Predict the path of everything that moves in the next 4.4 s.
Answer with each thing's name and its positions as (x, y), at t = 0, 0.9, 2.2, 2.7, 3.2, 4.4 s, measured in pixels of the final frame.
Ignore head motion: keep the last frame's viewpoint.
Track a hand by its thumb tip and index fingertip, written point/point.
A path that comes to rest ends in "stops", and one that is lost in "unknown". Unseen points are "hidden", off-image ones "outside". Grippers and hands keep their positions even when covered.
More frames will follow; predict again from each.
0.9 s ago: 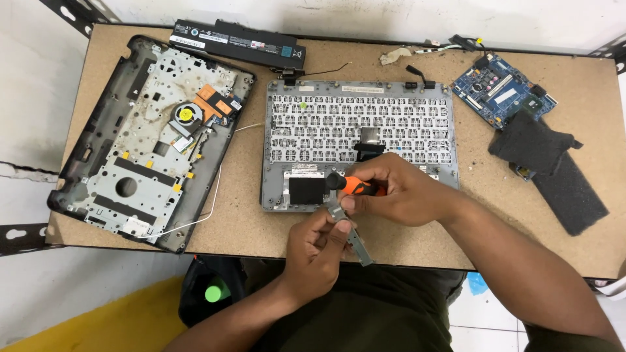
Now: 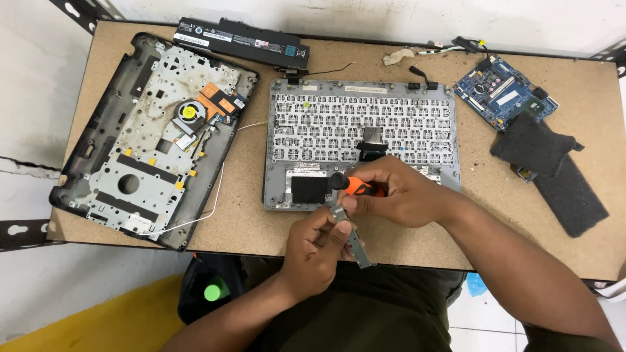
orange and black screwdriver: (358, 186) (362, 176) (371, 183) (369, 187) (374, 175) (507, 79)
gray metal bracket strip: (350, 234) (353, 232) (355, 203) (357, 205) (367, 203) (368, 206)
left hand: (347, 225)/(354, 234) (346, 224)/(355, 224) (310, 200)/(323, 206) (317, 203)/(331, 205) (341, 221)/(352, 217) (359, 231)/(363, 215)
right hand: (341, 203)/(359, 216) (350, 195)/(344, 205) (374, 196)/(370, 200) (372, 198)/(372, 199) (371, 186)/(374, 189) (524, 58)/(486, 76)

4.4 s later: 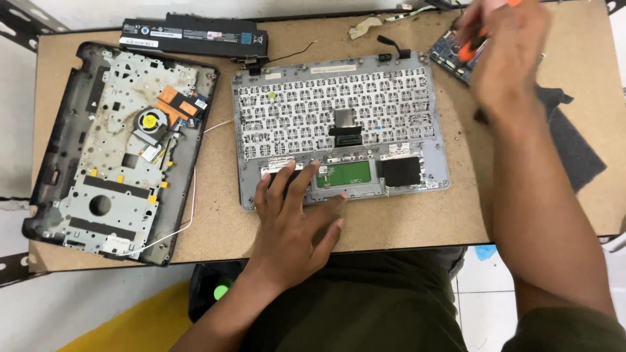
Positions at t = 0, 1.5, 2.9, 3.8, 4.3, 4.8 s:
orange and black screwdriver: (481, 35) (482, 80) (433, 104) (430, 90) (435, 89) (438, 91)
left hand: (341, 221)/(344, 203) (340, 219)/(338, 192) (393, 160)/(400, 166) (362, 117)/(367, 128) (361, 116)/(367, 121) (361, 116)/(365, 115)
right hand: (496, 7)/(459, 34) (465, 64)/(480, 87) (446, 69)/(423, 92) (457, 75)/(434, 82) (452, 82)/(434, 85) (451, 84)/(436, 87)

